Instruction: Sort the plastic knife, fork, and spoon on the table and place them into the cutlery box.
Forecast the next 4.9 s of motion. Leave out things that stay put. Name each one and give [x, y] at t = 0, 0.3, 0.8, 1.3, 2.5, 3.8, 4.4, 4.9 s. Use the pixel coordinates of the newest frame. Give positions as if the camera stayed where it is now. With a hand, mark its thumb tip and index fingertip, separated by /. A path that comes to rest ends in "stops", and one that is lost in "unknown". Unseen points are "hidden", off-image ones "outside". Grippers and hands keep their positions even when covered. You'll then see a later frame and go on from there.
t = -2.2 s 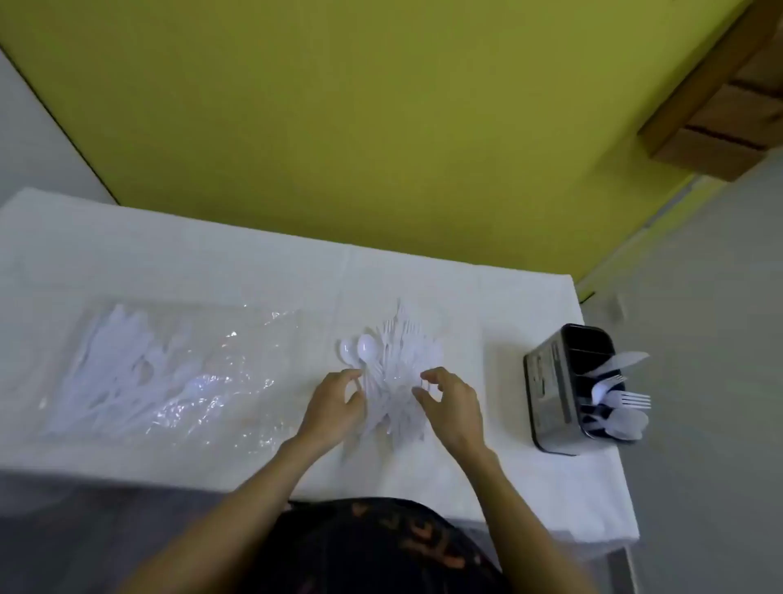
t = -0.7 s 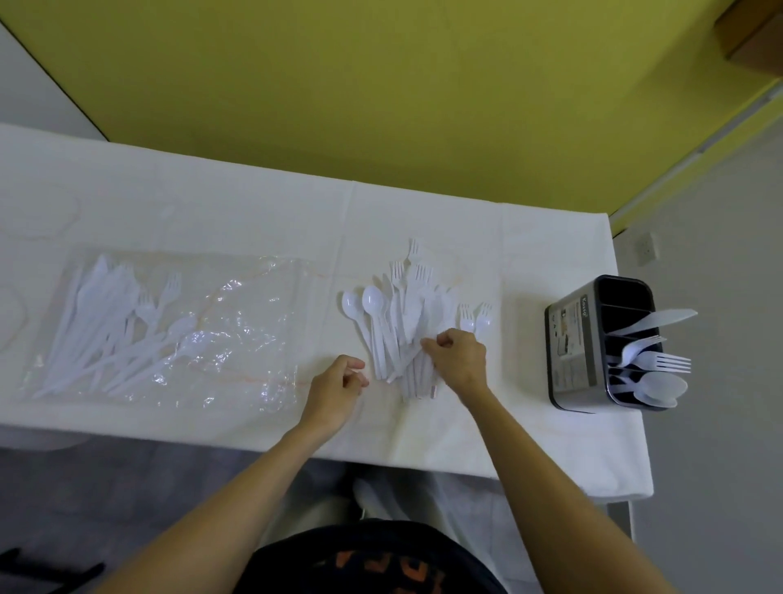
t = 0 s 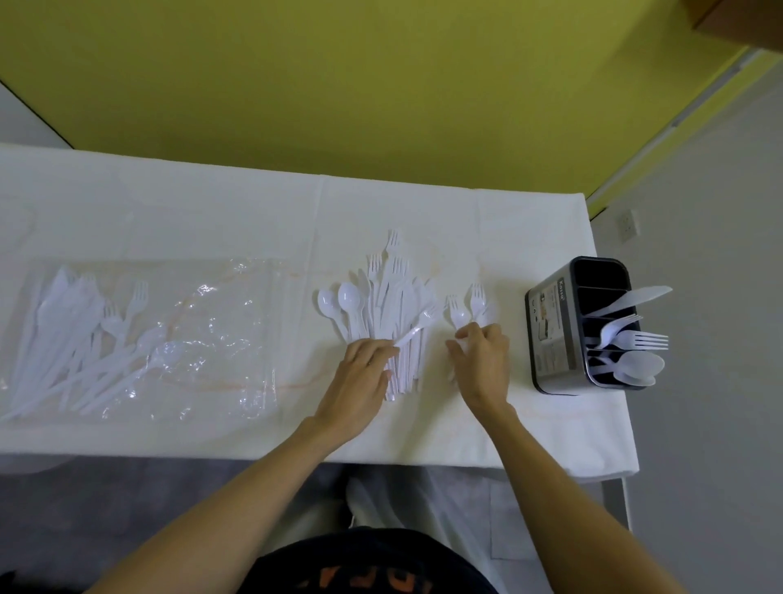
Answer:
bunch of white plastic knives: hidden hidden hidden [385, 332] [370, 308] [370, 303] [501, 225] [602, 241]
bunch of white plastic knives: hidden hidden [420, 330] [419, 320] [414, 329] [440, 325] [704, 274] [665, 278]
left hand: [385, 369]/[396, 347] [376, 370]/[390, 359] [386, 378]/[398, 345] [365, 368]/[379, 345] [361, 352]/[375, 347] [373, 342]/[381, 330] [518, 273]/[524, 266] [620, 279]/[614, 274]
right hand: [451, 338]/[459, 335] [412, 324]/[427, 346] [439, 325]/[453, 325] [424, 336]/[432, 347] [405, 313]/[440, 322] [424, 342]/[432, 344] [672, 272]/[680, 278] [645, 293]/[650, 310]

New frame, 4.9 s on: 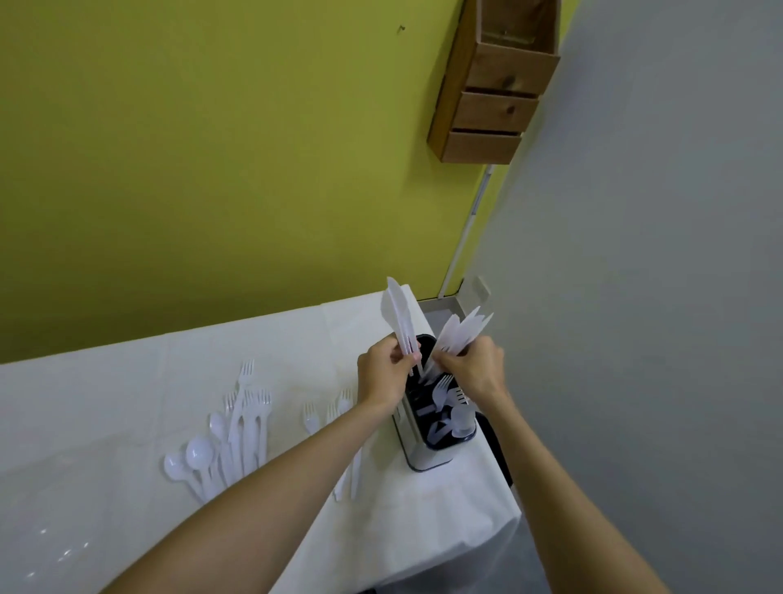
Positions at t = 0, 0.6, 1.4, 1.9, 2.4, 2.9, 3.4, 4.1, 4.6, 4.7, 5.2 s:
bunch of white plastic knives: [403, 325] [416, 361] stops
bunch of white plastic knives: [455, 339] [436, 358] stops
bunch of white plastic knives: hidden hidden hidden hidden [289, 470] [271, 452] [215, 452] [198, 461] [192, 463] [195, 462] [198, 465]
left hand: [418, 352]/[415, 349] [408, 382]/[415, 372] [218, 485]/[226, 458] [205, 507]/[217, 482] [213, 504]/[225, 481] [268, 500]/[263, 490] [216, 502]/[217, 491] [200, 510]/[202, 501] [194, 515]/[196, 506] [195, 516]/[197, 505] [187, 509]/[193, 508]
right hand: [443, 355]/[452, 368] [439, 353]/[449, 325] [284, 467]/[293, 471] [290, 469]/[306, 467] [296, 469]/[301, 477] [270, 470]/[276, 477] [287, 440]/[282, 429] [283, 441]/[293, 451] [288, 426]/[284, 418] [299, 437]/[298, 423] [258, 478]/[275, 470]

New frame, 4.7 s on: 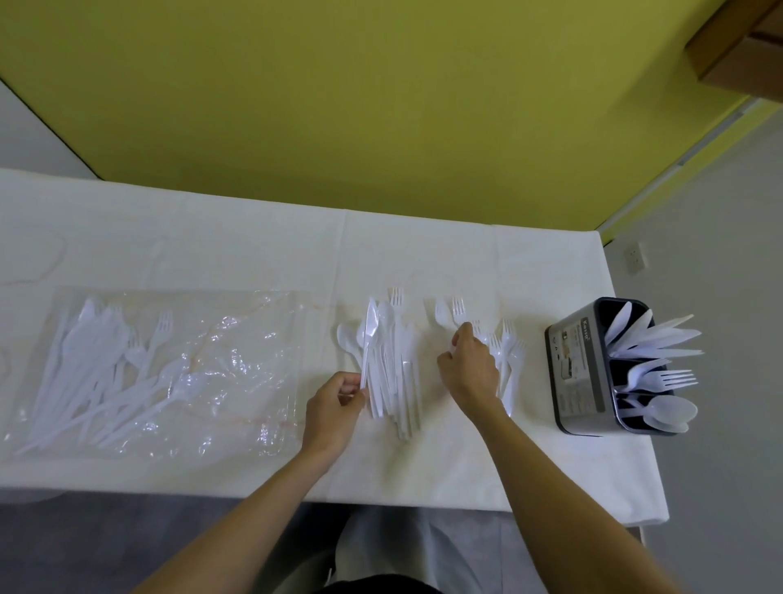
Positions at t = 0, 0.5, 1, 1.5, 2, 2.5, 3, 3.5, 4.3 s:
bunch of white plastic knives: [368, 343] [371, 347] [392, 351] [349, 350] [350, 350] [351, 350] [357, 349] [323, 347] [327, 350]
left hand: [363, 390]/[365, 381] [358, 382]/[361, 382] [380, 381]/[380, 379] [344, 390]/[345, 387] [346, 389]/[347, 385] [349, 382]/[356, 382] [355, 389]/[357, 388] [327, 387]/[332, 384] [327, 393]/[335, 390]
right hand: [460, 356]/[459, 342] [413, 377]/[428, 376] [402, 363]/[416, 359] [395, 356]/[407, 364] [423, 366]/[435, 363] [417, 372]/[423, 379] [398, 349]/[409, 357] [423, 369]/[429, 370] [426, 367]/[434, 364]

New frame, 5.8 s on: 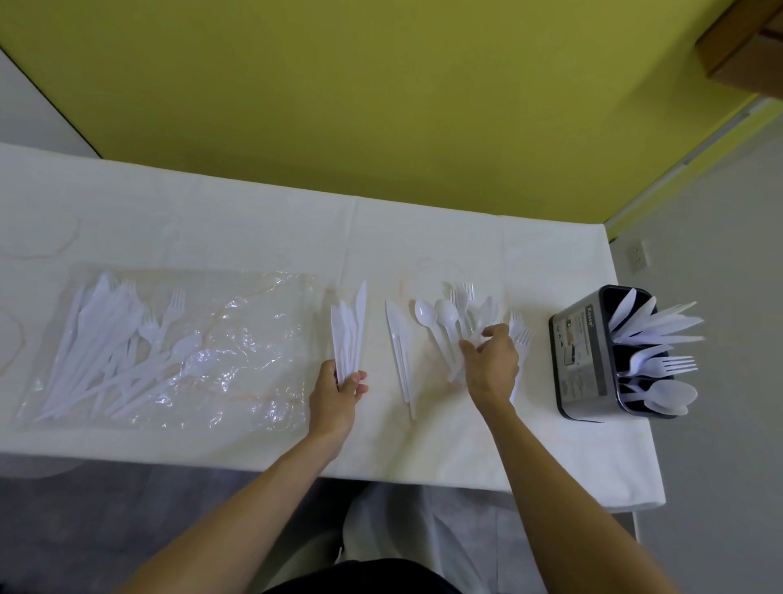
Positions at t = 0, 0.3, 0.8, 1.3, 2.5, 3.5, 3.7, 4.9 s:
bunch of white plastic knives: [347, 339] [340, 338] [347, 338] [429, 312] [622, 304] [621, 315] stops
pair of white plastic knives: [400, 352] [400, 352] [408, 354] [620, 294] [673, 313] [667, 317] stops
bunch of white plastic forks: [514, 361] [514, 361] [514, 361] [514, 361] [514, 361] [514, 361] [514, 361] [429, 319]
left hand: [350, 375]/[352, 372] [340, 377]/[350, 378] [346, 371]/[353, 371] [432, 332]/[443, 336] [624, 331]/[631, 327] [482, 327]/[493, 312] [432, 350]/[440, 340] [428, 355]/[438, 343]
right hand: [466, 341]/[481, 339] [454, 345]/[474, 328] [403, 357]/[415, 365] [573, 306]/[568, 313] [672, 321]/[683, 312] [560, 356]/[544, 331] [513, 369]/[527, 360] [509, 373]/[520, 365]

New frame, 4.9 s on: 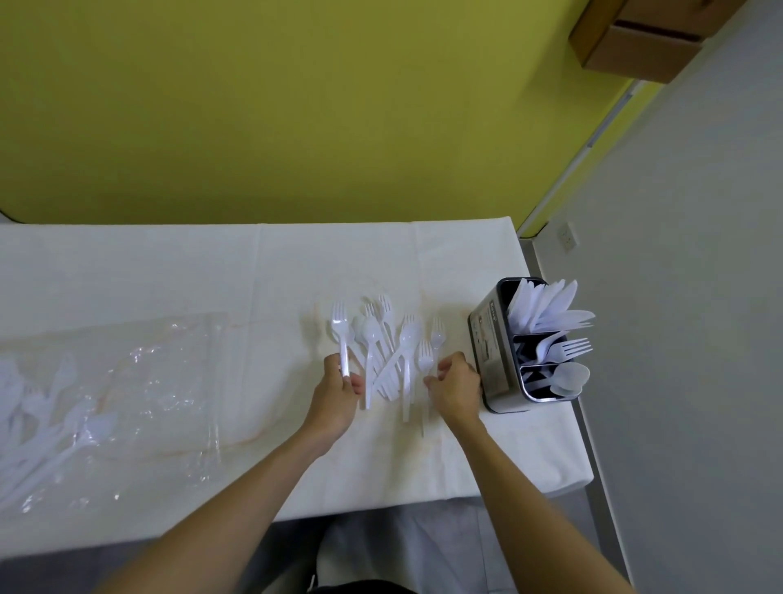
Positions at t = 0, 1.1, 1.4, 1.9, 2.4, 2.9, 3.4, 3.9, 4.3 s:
bunch of white plastic forks: [343, 339] [366, 339] [338, 339] [340, 341] [338, 346] [330, 350] [326, 353] [313, 354] [322, 353]
white plastic spoon: [399, 349] [399, 349] [399, 349] [435, 356] [433, 390] stops
left hand: [343, 376]/[352, 362] [373, 366]/[377, 365] [339, 370]/[350, 375] [340, 368]/[351, 371] [345, 372]/[348, 380] [339, 377]/[341, 383] [336, 379]/[337, 384] [321, 382]/[324, 389] [317, 385]/[330, 395]
right hand: [432, 378]/[442, 368] [386, 335]/[395, 347] [415, 337]/[427, 343] [448, 334]/[453, 337] [416, 341]/[424, 349] [410, 348]/[425, 361] [408, 345]/[421, 349] [379, 333]/[406, 337] [383, 345]/[403, 343]

